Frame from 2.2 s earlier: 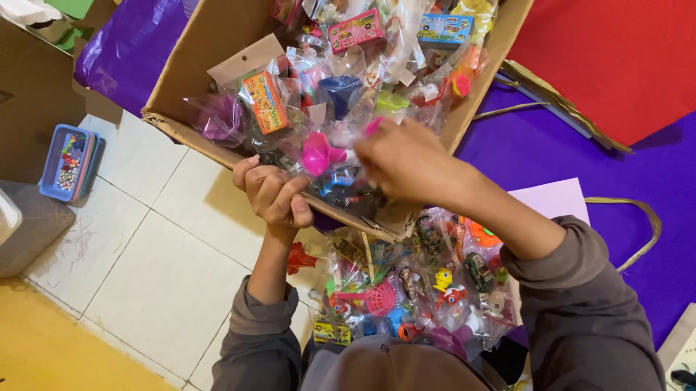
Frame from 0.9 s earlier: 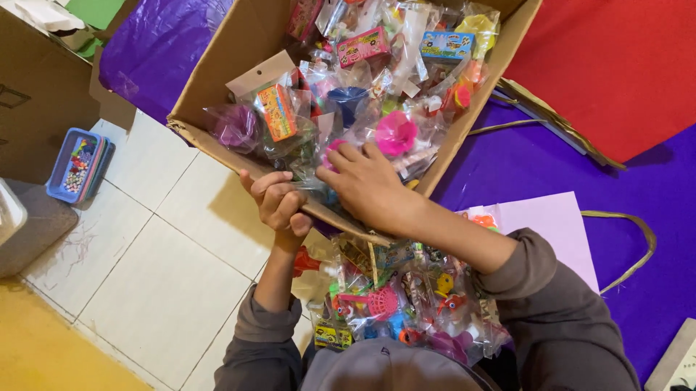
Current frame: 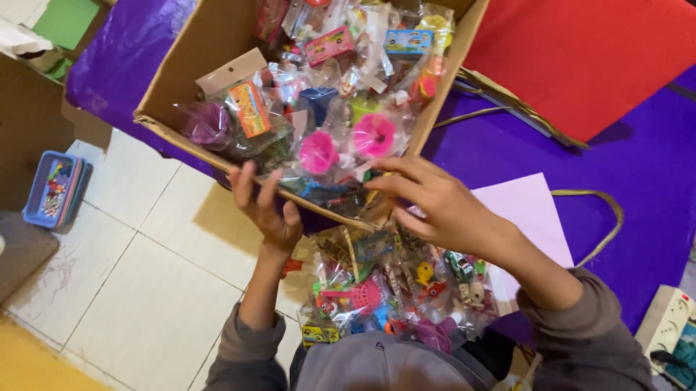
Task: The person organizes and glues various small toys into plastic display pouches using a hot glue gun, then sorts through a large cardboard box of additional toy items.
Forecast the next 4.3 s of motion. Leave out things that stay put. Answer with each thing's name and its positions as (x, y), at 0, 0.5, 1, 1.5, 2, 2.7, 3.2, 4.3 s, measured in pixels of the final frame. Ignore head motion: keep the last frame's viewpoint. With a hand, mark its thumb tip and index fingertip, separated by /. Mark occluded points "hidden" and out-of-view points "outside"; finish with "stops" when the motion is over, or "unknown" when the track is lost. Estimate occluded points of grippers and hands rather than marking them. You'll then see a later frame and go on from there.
bagged pink toy trumpet: (373, 136) (373, 136) (373, 136) (373, 136) (373, 136) (373, 136) (401, 97) (401, 114)
bagged pink toy trumpet: (318, 152) (318, 152) hidden hidden hidden (314, 143) hidden (364, 93)
bagged small orange toy box: (249, 109) (249, 109) (270, 104) (247, 110) (286, 77) (285, 66) stops
bagged small blue toy box: (323, 191) (323, 191) (323, 191) (323, 191) (323, 191) hidden hidden (316, 110)
left hand: (290, 205)/(277, 170) (368, 234)/(346, 195) (366, 233)/(339, 218) (372, 228)/(341, 224) (373, 234)/(342, 224) (374, 229)/(344, 221) (369, 236)/(343, 220) (366, 235)/(352, 225)
right hand: (391, 204)/(371, 186) (389, 197)/(376, 189) (294, 152)/(274, 152) (310, 167)/(271, 147) (320, 136)/(296, 126) (309, 202)/(282, 192) (347, 120)/(326, 101) (325, 151)/(323, 150)

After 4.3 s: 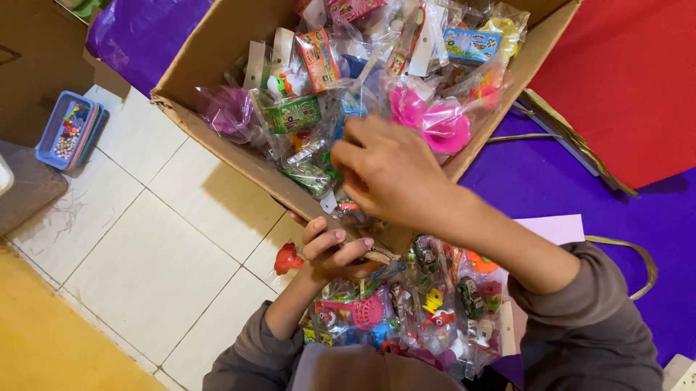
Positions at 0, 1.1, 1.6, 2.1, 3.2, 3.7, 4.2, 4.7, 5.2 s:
large cardboard box of toys: (364, 92) (358, 103) (365, 98) (362, 96) (379, 120) stops
green spinning toy in clear bag: hidden hidden hidden (347, 171) (563, 347) (575, 354) (571, 353) (587, 338) (574, 331)
bagged small blue toy box: (350, 114) (320, 120) (342, 122) (377, 99) (363, 141) stops
left hand: (380, 260)/(367, 246) (373, 262)/(368, 252) (370, 250)/(370, 254) (382, 252)/(373, 252) (440, 324)/(443, 315) (560, 346)/(565, 323) (609, 362)/(608, 335) (589, 337)/(584, 327) (568, 332)/(569, 315)
right hand: (353, 165)/(351, 164) (356, 154)/(351, 145) (328, 175)/(322, 171) (364, 168)/(362, 164) (599, 318)/(595, 321) (628, 387)/(656, 362) (567, 361)/(572, 348) (566, 353)/(568, 332) (552, 350)/(546, 343)

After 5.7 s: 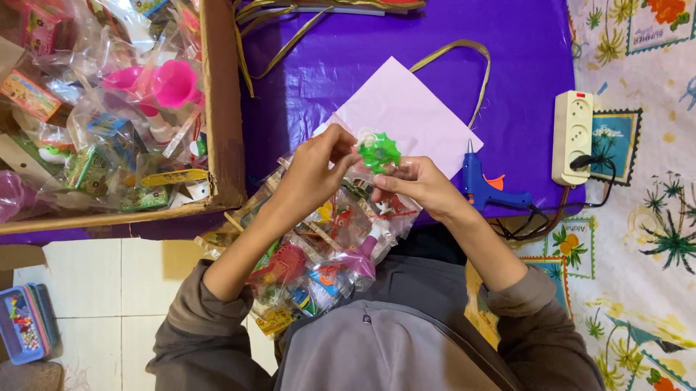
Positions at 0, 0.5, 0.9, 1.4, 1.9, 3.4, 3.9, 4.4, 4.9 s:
green spinning toy in clear bag: (378, 152) (355, 147) (352, 173) (348, 170) (360, 175) (385, 181) hidden hidden hidden
blue hot glue gun: (481, 187) (481, 187) (481, 187) (481, 187) (481, 187) (485, 181) (474, 195) (446, 180) (442, 176)
left hand: (358, 161)/(355, 146) (331, 150)/(345, 143) (345, 161)/(352, 139) (337, 149)/(350, 131) (357, 161)/(352, 129) (387, 160)/(398, 151) (394, 169)/(399, 168) (386, 174)/(389, 170) (385, 179)/(388, 172)
right hand: (374, 183)/(373, 184) (377, 164)/(382, 116) (364, 168)/(358, 157) (374, 162)/(372, 126) (384, 158)/(381, 139) (503, 204)/(496, 173) (472, 205)/(474, 189) (451, 187)/(451, 175) (451, 182)/(447, 171)

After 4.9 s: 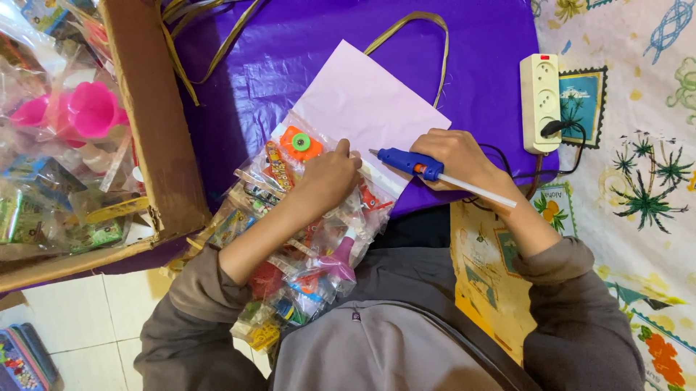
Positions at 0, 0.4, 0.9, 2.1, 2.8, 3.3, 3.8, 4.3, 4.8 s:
green spinning toy in clear bag: hidden hidden hidden hidden hidden hidden (341, 180) (340, 149) (387, 176)
blue hot glue gun: (411, 164) (411, 164) (413, 165) (414, 166) (411, 166) (412, 166) (414, 165) (448, 143) (444, 150)
left hand: (352, 176)/(355, 168) (352, 176)/(356, 171) (353, 177)/(356, 171) (353, 179)/(356, 172) (354, 177)/(357, 172) (352, 177)/(356, 171) (344, 158)/(355, 153) (327, 121)/(323, 104) (383, 157)/(384, 149)
right hand: (421, 170)/(415, 158) (421, 168)/(414, 157) (422, 167)/(415, 158) (427, 170)/(436, 168) (420, 171)/(427, 163) (422, 170)/(432, 165) (425, 170)/(432, 168) (440, 154)/(436, 154) (411, 168)/(417, 159)

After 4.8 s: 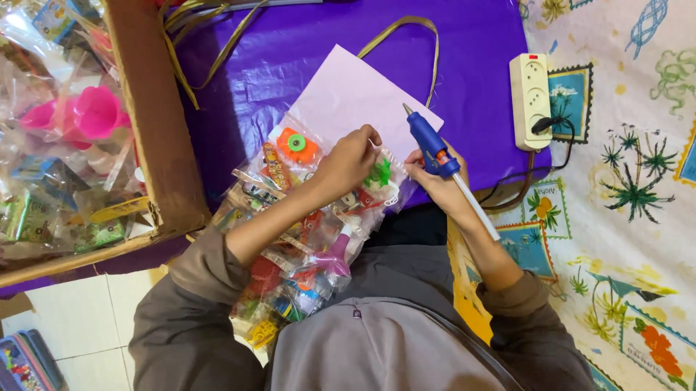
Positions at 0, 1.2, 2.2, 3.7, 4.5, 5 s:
green spinning toy in clear bag: (380, 173) (378, 173) (381, 174) hidden hidden (365, 144)
blue hot glue gun: (432, 143) (402, 150) (402, 150) (423, 143) (463, 156) (428, 171)
left hand: (375, 154)/(376, 146) (366, 166)/(364, 157) (379, 176)/(373, 158) (397, 181)/(379, 154) (395, 178)/(378, 162) (367, 129)/(365, 146)
right hand: (402, 164)/(408, 155) (400, 167)/(404, 160) (397, 166)/(404, 159) (410, 160)/(413, 156) (439, 162)/(441, 166) (420, 185)/(430, 185)

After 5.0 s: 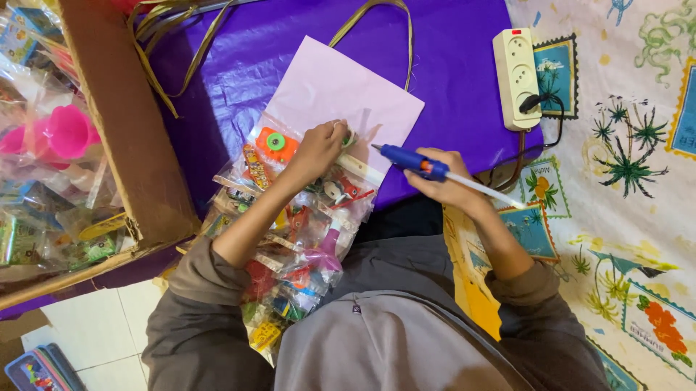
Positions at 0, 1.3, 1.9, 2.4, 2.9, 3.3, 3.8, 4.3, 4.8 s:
green spinning toy in clear bag: (348, 139) (349, 141) (351, 143) (359, 165) hidden hidden hidden hidden hidden
blue hot glue gun: (413, 162) (396, 161) (388, 156) (446, 152) (441, 158) (442, 160) (441, 164) (456, 168) (412, 170)
left hand: (347, 125)/(349, 142) (347, 130)/(349, 145) (350, 132)/(350, 148) (371, 172)/(359, 152) (377, 185)/(360, 153) (375, 191)/(363, 152) (369, 176)/(364, 157) (370, 149)/(360, 152) (365, 142)/(357, 155)
right hand: (406, 177)/(416, 176) (393, 175)/(412, 175) (389, 172)/(401, 176) (438, 170)/(448, 172) (437, 181)/(439, 175) (440, 179)/(445, 179) (437, 183)/(444, 181) (446, 181)/(457, 187) (410, 184)/(419, 177)

